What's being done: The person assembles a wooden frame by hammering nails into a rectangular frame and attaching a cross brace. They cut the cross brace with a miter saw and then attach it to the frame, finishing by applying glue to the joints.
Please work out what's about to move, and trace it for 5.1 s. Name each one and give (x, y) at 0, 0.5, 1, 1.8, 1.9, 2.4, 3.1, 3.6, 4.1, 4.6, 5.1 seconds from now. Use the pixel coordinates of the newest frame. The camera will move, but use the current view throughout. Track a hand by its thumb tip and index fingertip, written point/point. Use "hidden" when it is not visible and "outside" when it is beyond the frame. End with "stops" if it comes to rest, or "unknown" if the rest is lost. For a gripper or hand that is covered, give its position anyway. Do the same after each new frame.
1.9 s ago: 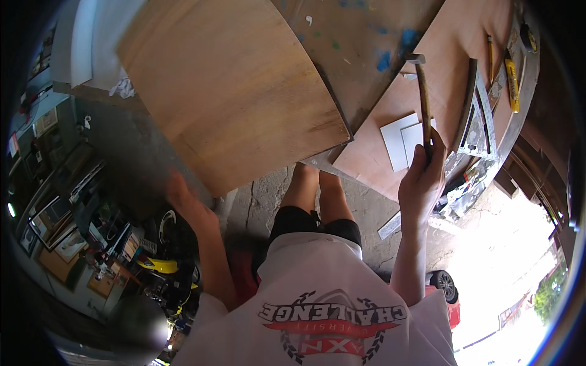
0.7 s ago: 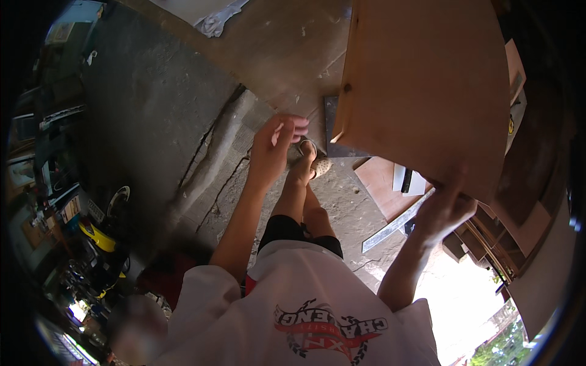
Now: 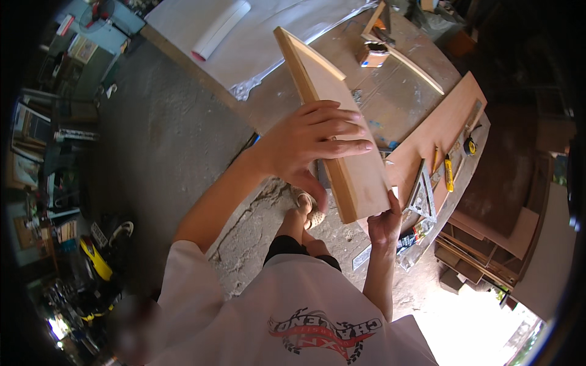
plywood panel with wooden edging: (337, 124) (291, 105) (265, 132) (276, 136) (275, 137) (278, 139) (280, 139) (279, 138) (280, 128) (276, 124) (272, 118)
hammer with wooden handle: (379, 200) (379, 200) (385, 165) (436, 218) (418, 210) (449, 207) (433, 212) (432, 202) (414, 198) (434, 189) (419, 145)
left hand: (329, 212)/(367, 146) (386, 159)/(380, 122) (341, 149)/(344, 126) (366, 147)/(371, 123) (366, 149)/(371, 122) (365, 145)/(369, 124) (366, 149)/(370, 124) (366, 152)/(366, 128) (370, 138)/(362, 121) (369, 138)/(361, 121) (369, 133)/(362, 117)
right hand: (390, 192)/(382, 183) (420, 178)/(394, 180) (386, 170)/(399, 167) (416, 233)/(405, 237) (414, 232)/(404, 239) (426, 229)/(421, 235) (411, 217)/(410, 232) (417, 222)/(407, 230) (402, 221)/(386, 228) (422, 220)/(412, 227) (395, 162)/(389, 159)

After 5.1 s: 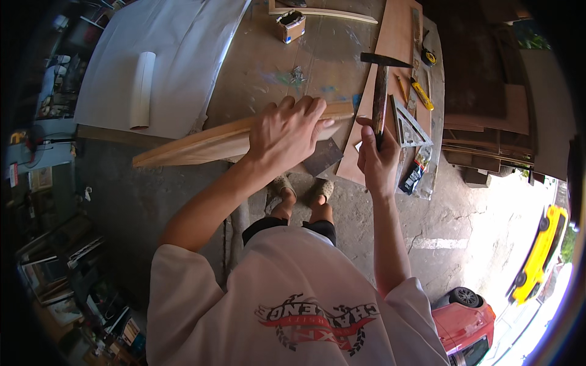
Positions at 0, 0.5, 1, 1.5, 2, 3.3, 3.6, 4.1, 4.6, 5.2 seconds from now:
plywood panel with wooden edging: (236, 140) (279, 204) (305, 220) (309, 228) (310, 227) stops
hammer with wooden handle: (380, 96) (380, 147) (343, 166) (349, 165) (352, 172) (352, 167) (352, 162) (359, 175) (348, 156) (345, 167)
left hand: (328, 118)/(313, 107) (300, 143)/(288, 144) (311, 167)/(306, 175) (314, 166)/(308, 174) (314, 167)/(309, 173) (316, 167)/(310, 173) (314, 166)/(308, 172) stops
right hand: (366, 128)/(359, 125) (372, 174)/(366, 171) (354, 185)/(355, 184) (359, 182)/(360, 176) (359, 180)/(360, 175) (361, 177)/(362, 173) (362, 177)/(362, 173) (360, 185)/(364, 180) (365, 174)/(367, 174) (362, 177)/(364, 178)

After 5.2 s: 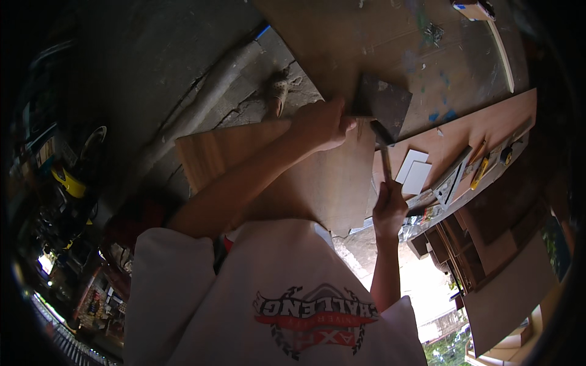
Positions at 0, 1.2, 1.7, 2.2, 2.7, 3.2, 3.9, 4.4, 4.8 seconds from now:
plywood panel with wooden edging: (293, 183) (157, 302) (135, 144) (74, 126) (72, 119) (75, 132) outside outside hidden
hammer with wooden handle: (385, 158) (442, 102) stops
left hand: (350, 122)/(336, 115) (285, 323)/(262, 322) (262, 235)/(266, 218) (232, 231)/(238, 219) (66, 151)/(70, 137) (65, 166)/(52, 149) (95, 123)/(99, 118) (84, 75)/(104, 38) (67, 86)/(69, 37)
right hand: (386, 182)/(385, 184) (304, 331)/(328, 331) (100, 275)/(68, 215) (101, 159)/(98, 143) (107, 154)/(94, 143) (136, 136)/(128, 120) (195, 70)/(209, 56) (194, 34)/(205, 19) (236, 32)/(231, 20)

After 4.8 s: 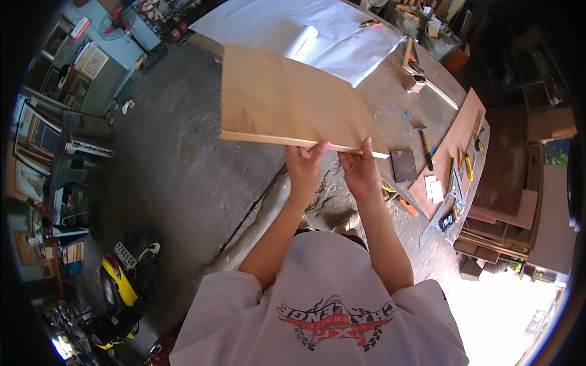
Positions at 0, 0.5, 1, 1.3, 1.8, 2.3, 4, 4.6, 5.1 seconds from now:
plywood panel with wooden edging: (293, 102) (317, 61) (357, 118) (388, 118) (403, 140) (365, 118) (360, 91) stops
L-shaped wooden frame piece: (435, 89) (435, 89) (435, 89) (435, 89) (435, 89) (435, 89) (480, 61) (430, 78) (385, 83)
left hand: (326, 140)/(306, 121) (322, 110)/(314, 85) (367, 86)/(354, 86) (400, 113)/(398, 101) (398, 113)/(409, 114) (316, 112)/(320, 118) (310, 109)/(310, 112) (383, 114)/(382, 98) (352, 93)/(345, 84)
right hand: (370, 138)/(353, 136) (388, 173)/(384, 172) (429, 151)/(435, 143) (442, 161)/(421, 162) (437, 180)/(421, 174) (398, 148)/(393, 146) (469, 82)/(464, 79) (405, 96)/(400, 91) (405, 111)/(409, 95)

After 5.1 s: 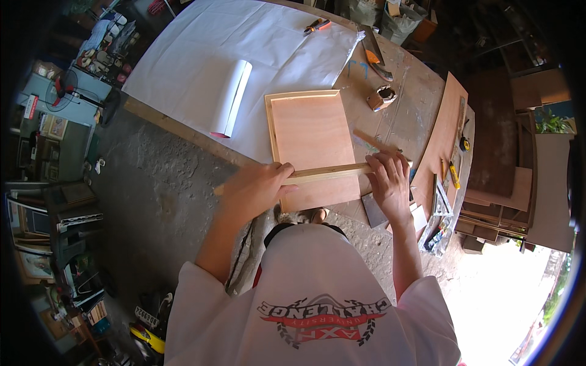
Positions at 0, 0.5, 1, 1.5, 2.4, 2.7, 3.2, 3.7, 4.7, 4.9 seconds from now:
plywood panel with wooden edging: (311, 142) (311, 142) (311, 142) (312, 149) (304, 145) (314, 132) (333, 152) (322, 146) (359, 139) (361, 135)
L-shaped wooden frame piece: (334, 171) (378, 135) (353, 145) (349, 149) (343, 151) (348, 145) (338, 123) (324, 118) (346, 125) (337, 132)
left hand: (296, 186)/(286, 172) (311, 184)/(308, 166) (295, 216)/(298, 206) (286, 215)/(278, 205) (304, 191)/(290, 177) (317, 156)/(302, 138) (300, 134)/(278, 112) (289, 131)/(270, 109) (254, 141)/(242, 121) (247, 146)/(232, 129)
right hand: (369, 173)/(372, 156) (372, 153)/(380, 145) (352, 171)/(359, 161) (348, 169)/(356, 158) (334, 194)/(333, 183) (359, 166)/(359, 150) (370, 135)/(362, 114) (359, 131)/(349, 109) (404, 138)/(410, 114) (402, 140)/(405, 118)

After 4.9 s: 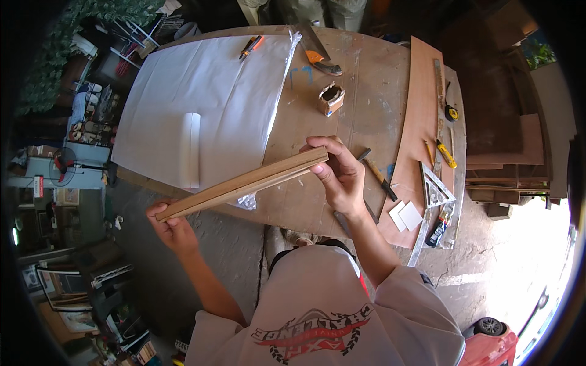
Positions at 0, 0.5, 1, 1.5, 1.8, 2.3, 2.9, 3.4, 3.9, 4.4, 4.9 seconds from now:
plywood panel with wooden edging: (245, 188) (241, 199) (241, 199) (249, 193) (252, 187) (261, 182) (256, 186) (255, 186) (267, 181) (268, 179) (196, 207)
L-shaped wooden frame piece: (249, 177) (248, 186) (246, 186) (240, 187) (237, 186) (235, 183) (250, 182) (246, 181) (239, 180) (242, 178) (187, 201)
left hand: (170, 220)/(162, 205) (170, 227)/(161, 216) (171, 227)/(160, 215) (177, 223)/(168, 213) (183, 220)/(176, 211) (187, 212)/(184, 211) (177, 221)/(174, 216) (179, 218)/(173, 214) (197, 207)/(183, 197) (193, 208)/(181, 204) (150, 234)/(121, 220)
right hand: (310, 167)/(309, 139) (306, 179)/(305, 147) (309, 175)/(302, 148) (317, 169)/(313, 139) (322, 161)/(320, 139) (336, 148)/(328, 136) (317, 174)/(314, 146) (319, 167)/(316, 143) (348, 154)/(342, 128) (343, 148)/(341, 129) (220, 205)/(226, 178)

